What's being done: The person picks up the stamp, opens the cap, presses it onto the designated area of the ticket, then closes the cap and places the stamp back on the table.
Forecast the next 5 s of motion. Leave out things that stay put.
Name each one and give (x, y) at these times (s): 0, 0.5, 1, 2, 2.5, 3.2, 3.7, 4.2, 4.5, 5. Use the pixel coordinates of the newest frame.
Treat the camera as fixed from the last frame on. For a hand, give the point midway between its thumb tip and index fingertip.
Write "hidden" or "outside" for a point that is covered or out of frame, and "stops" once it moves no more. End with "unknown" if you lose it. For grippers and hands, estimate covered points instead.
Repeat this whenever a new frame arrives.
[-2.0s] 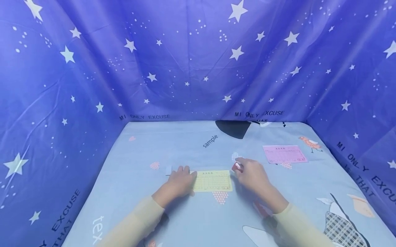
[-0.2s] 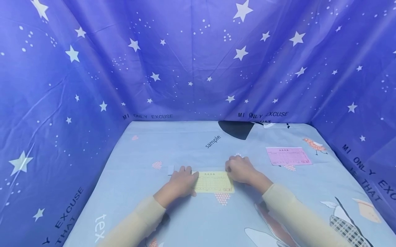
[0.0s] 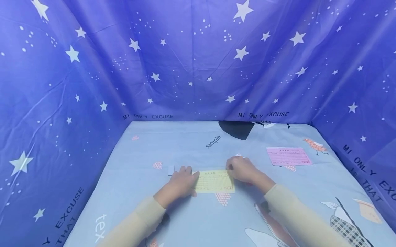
red stamp: hidden (249, 180) (249, 180) (249, 180) (249, 180) (249, 180) (249, 180) (247, 179) (246, 178) (233, 169)
yellow ticket: (215, 181) (215, 179) (221, 165) (280, 157) (286, 154) (287, 155) stops
right hand: (232, 173) (231, 169) (241, 158) (306, 148) (312, 153) (315, 154) (285, 154) (253, 168) (248, 177) (236, 171)

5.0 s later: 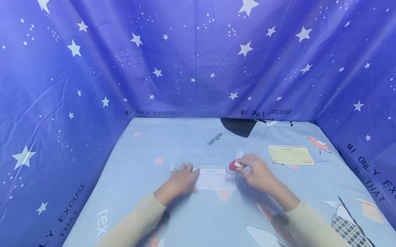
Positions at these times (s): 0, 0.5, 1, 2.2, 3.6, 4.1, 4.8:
red stamp: (235, 167) (229, 182) (229, 182) (228, 183) (251, 166) stops
right hand: (238, 169) (234, 183) (233, 184) (233, 186) (255, 165) (255, 166) (246, 165)

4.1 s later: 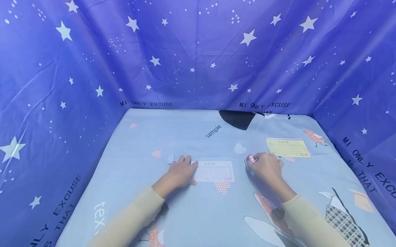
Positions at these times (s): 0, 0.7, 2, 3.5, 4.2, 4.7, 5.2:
white ticket: (214, 172) (214, 172) (214, 171) hidden hidden (287, 146) (290, 147)
left hand: (200, 174) (199, 174) (200, 173) (199, 173) (199, 173) (191, 163) (179, 161)
right hand: (254, 160) (246, 158) (233, 169) unknown

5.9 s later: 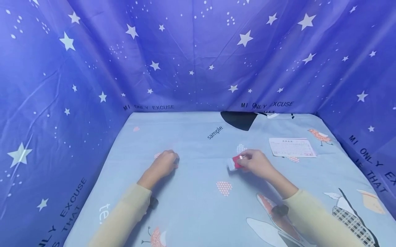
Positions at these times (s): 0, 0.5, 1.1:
red stamp: (235, 163) (227, 158) hidden
clear stamp cap: (177, 160) (212, 157) hidden
left hand: (181, 165) (213, 163) unknown

